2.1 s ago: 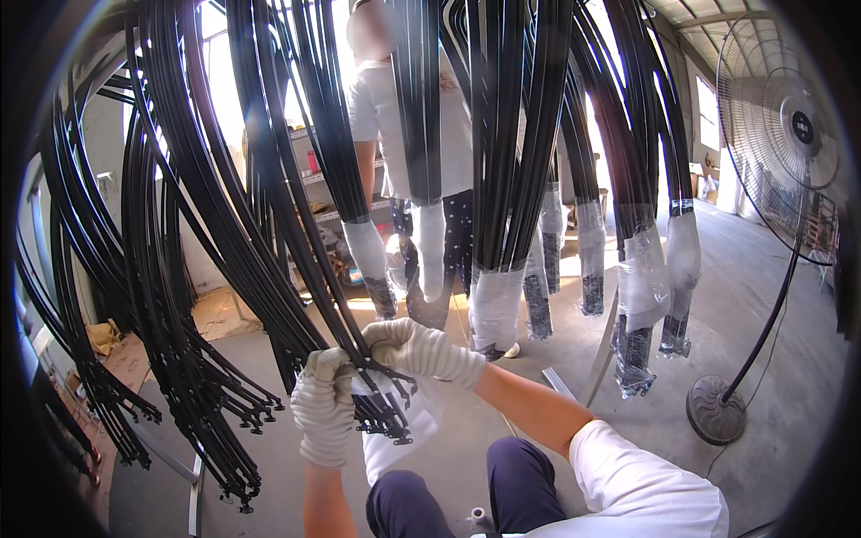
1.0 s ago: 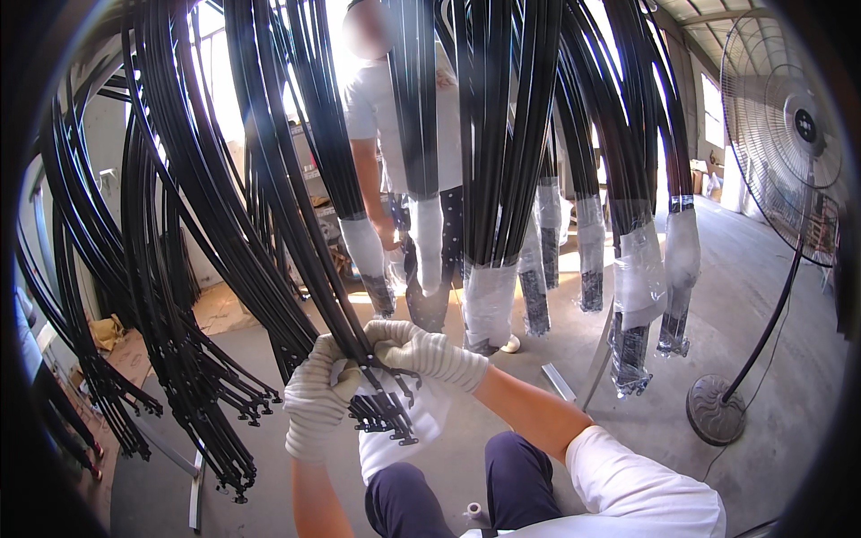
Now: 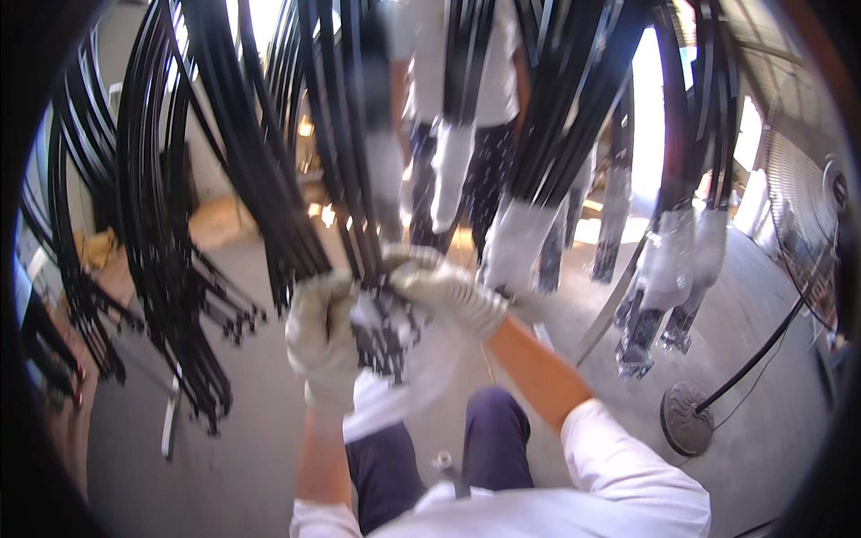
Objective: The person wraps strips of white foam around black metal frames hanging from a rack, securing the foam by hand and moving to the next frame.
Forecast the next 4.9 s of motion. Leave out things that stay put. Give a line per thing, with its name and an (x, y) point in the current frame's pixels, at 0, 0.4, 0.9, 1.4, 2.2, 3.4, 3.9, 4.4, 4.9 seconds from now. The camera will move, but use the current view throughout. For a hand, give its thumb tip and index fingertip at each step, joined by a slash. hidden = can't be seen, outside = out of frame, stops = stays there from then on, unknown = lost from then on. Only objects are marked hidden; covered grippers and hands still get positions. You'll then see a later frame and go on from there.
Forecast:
white foam strip: (410, 370) (401, 362) (404, 348) (413, 362) (412, 362) (398, 377) (394, 382) (403, 373) (391, 361)
bundle of black metal frames: (343, 161) (353, 226) (341, 233) (337, 230) (319, 243) (316, 231) (319, 252) (293, 177) (308, 200)
left hand: (341, 298)/(342, 287) (343, 289)/(346, 284) (337, 298)/(321, 287) (390, 313)/(363, 294) (361, 326)/(336, 307) (367, 330)/(350, 300) (367, 324)/(345, 305) (366, 314)/(341, 300) (374, 312)/(346, 296)
right hand: (395, 280)/(378, 269) (389, 269)/(377, 261) (384, 302)/(383, 281) (392, 308)/(381, 285) (380, 308)/(375, 291) (386, 326)/(391, 309) (366, 302)/(370, 283) (369, 305)/(368, 289) (363, 300)/(368, 289)

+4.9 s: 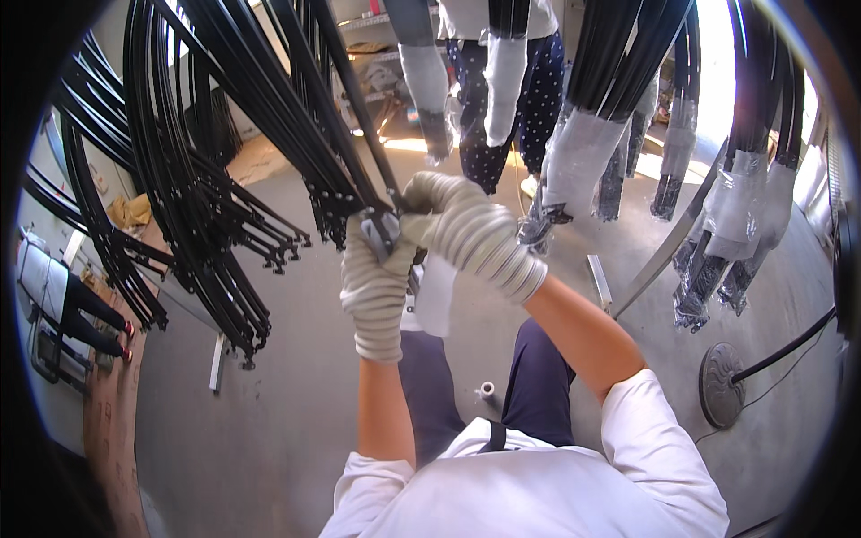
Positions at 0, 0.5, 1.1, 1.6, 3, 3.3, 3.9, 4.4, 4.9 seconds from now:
white foam strip: (433, 289) (430, 285) (424, 288) (434, 282) (423, 274) (458, 270) (458, 279) (347, 318) (354, 304)
bundle of black metal frames: (336, 121) (334, 151) (327, 156) (314, 149) (341, 155) (381, 151) (381, 57) outside (350, 17)
left hand: (415, 236)/(384, 220) (401, 229)/(374, 218) (399, 227)/(380, 223) (393, 223)/(355, 209) (341, 209)/(342, 208) (377, 204)/(369, 199) (411, 226)/(393, 207) (423, 214)/(410, 194) (411, 214)/(401, 193)
right hand: (402, 223)/(408, 211) (401, 223)/(400, 218) (415, 231)/(410, 225) (417, 234)/(397, 213) (386, 172)/(385, 169) (425, 164)/(416, 158) (428, 193)/(417, 155) (419, 199)/(439, 186) (421, 202)/(431, 194)

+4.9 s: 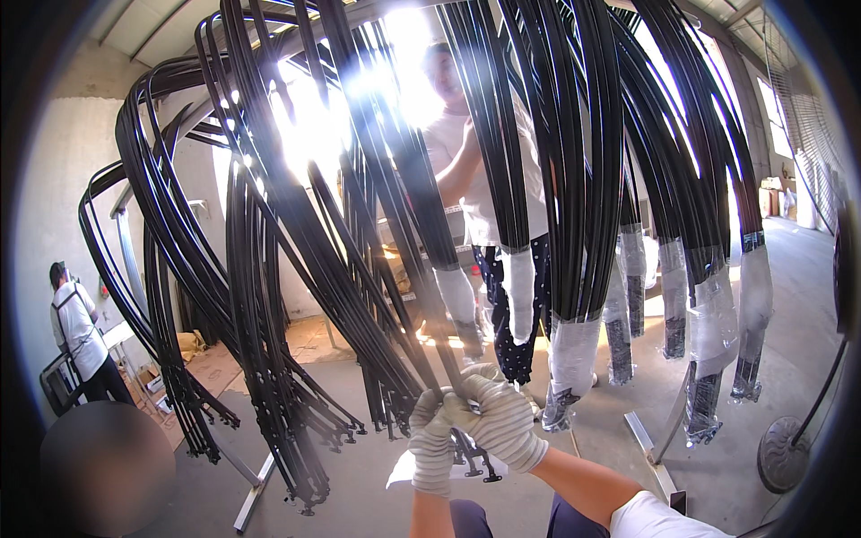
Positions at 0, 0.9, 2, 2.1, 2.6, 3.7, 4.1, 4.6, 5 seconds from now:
white foam strip: (406, 468) (473, 447) (489, 441) (490, 441) (489, 450) (473, 458) (471, 457) (480, 472) (467, 480)
bundle of black metal frames: (397, 256) (418, 363) (421, 361) (423, 362) (411, 364) (392, 335) (382, 325) (398, 336) (405, 336)
left hand: (449, 406)/(441, 390) (444, 391)/(440, 381) (427, 414)/(419, 408) (426, 412)/(419, 408) (443, 414)/(426, 404) (433, 397)/(413, 392) (414, 392)/(408, 375) (410, 385)/(422, 374) (437, 389)/(423, 376)
right hand: (456, 399)/(463, 392) (468, 391)/(468, 385) (466, 386)/(458, 381) (465, 384)/(457, 380) (466, 395)/(458, 377) (455, 409)/(456, 393) (450, 414)/(454, 387) (460, 417)/(474, 389) (458, 422)/(471, 410)

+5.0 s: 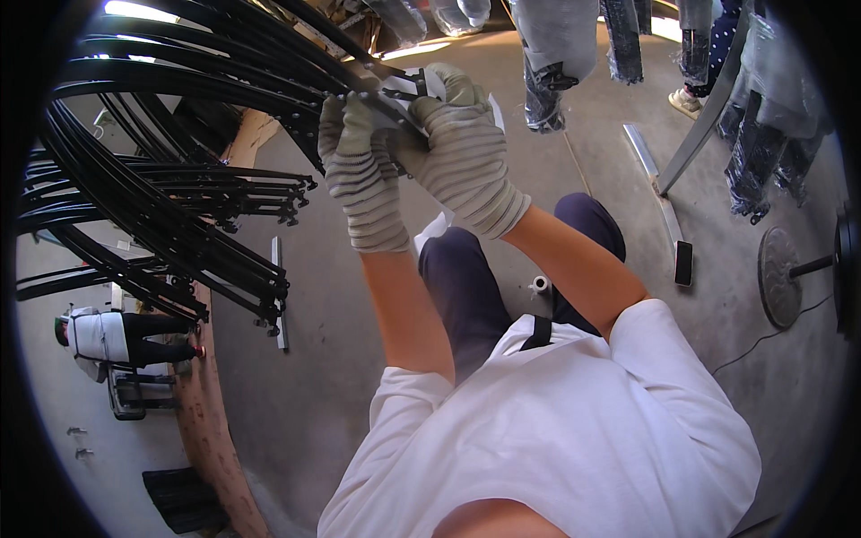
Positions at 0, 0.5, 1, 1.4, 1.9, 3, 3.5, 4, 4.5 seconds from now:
white foam strip: (433, 226) (440, 206) (452, 178) (465, 143) (452, 159) (448, 174) (456, 167) (482, 179) (465, 136)
bundle of black metal frames: (276, 54) (273, 66) (263, 89) (281, 95) (304, 88) (304, 105) (310, 88) (307, 62) (312, 44)
left hand: (350, 103)/(333, 94) (337, 94)/(334, 90) (306, 100)/(314, 90) (315, 106)/(304, 99) (339, 99)/(291, 110) (372, 164)/(357, 150) (368, 196)/(352, 187) (421, 144)/(369, 107) (374, 115)/(362, 99)
right hand: (398, 141)/(414, 119) (412, 146)/(411, 117) (423, 135)/(420, 111) (397, 95)/(379, 84) (395, 124)/(367, 105) (396, 142)/(370, 133) (401, 141)/(387, 138) (430, 127)/(418, 122) (444, 89)/(439, 80)

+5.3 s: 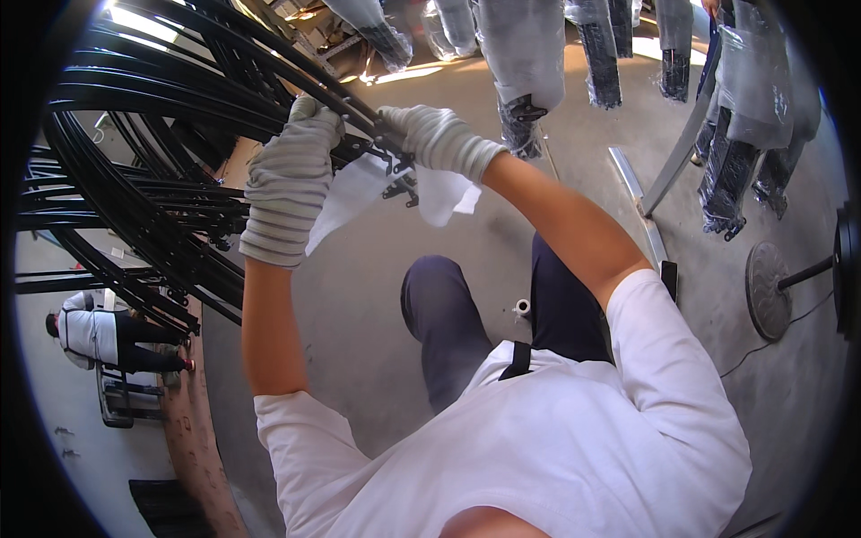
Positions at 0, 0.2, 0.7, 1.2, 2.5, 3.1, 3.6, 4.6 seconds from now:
white foam strip: (424, 188) (425, 187) (438, 198) (442, 195) (443, 200) (465, 226) (437, 241) (413, 200)
bundle of black metal frames: (276, 81) (278, 79) (289, 78) (319, 78) (312, 108) (325, 126) (325, 126) (324, 115)
left hand: (327, 136)/(332, 116) (352, 142)/(342, 129) (394, 110)/(364, 120) (398, 132)/(377, 136) (370, 156)/(360, 139) (437, 220)/(409, 198) (390, 232)/(380, 229) (316, 150)/(309, 143)
right hand: (390, 138)/(382, 126) (391, 133)/(388, 125) (404, 133)/(400, 125) (407, 139)/(403, 129) (420, 152)/(403, 146) (485, 176)/(469, 173) (427, 198)/(425, 186) (373, 116)/(365, 103)

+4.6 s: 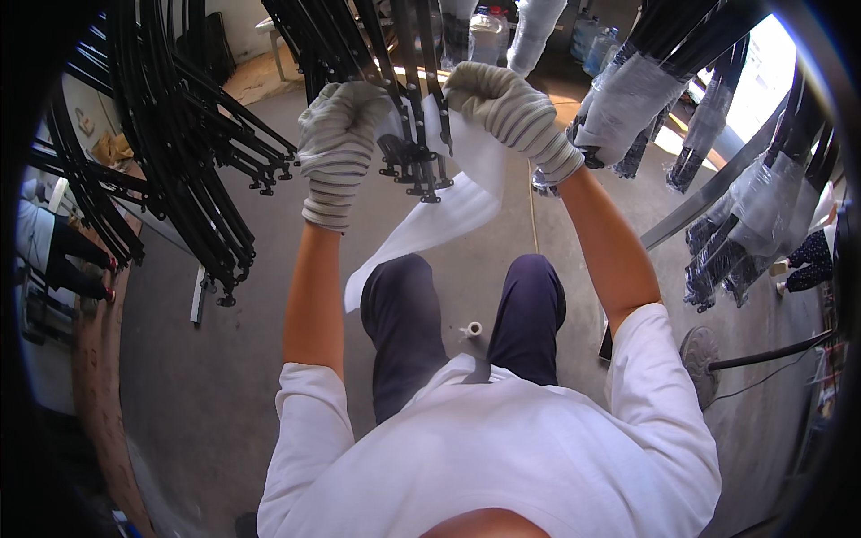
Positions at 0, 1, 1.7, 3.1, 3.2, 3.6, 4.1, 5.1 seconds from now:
white foam strip: (457, 195) (475, 175) (501, 167) (404, 142) (417, 144) (433, 147) (486, 137) (389, 205)
bundle of black metal frames: (397, 74) (389, 49) (395, 41) (400, 4) outside (496, 6) (492, 89) (481, 196)
left hand: (382, 103)/(379, 94) (379, 105)/(379, 84) (451, 94)/(405, 81) (379, 168)/(405, 149) (391, 158)/(416, 142) (447, 136)/(462, 128) (438, 120)/(453, 115) (477, 163)/(483, 179)
right hand: (451, 99)/(446, 83) (440, 92)/(433, 84) (515, 102)/(508, 96) (465, 121)/(438, 97) (494, 109)/(471, 90) (518, 89)/(511, 74) (468, 97)/(460, 81) (410, 91)/(403, 74)

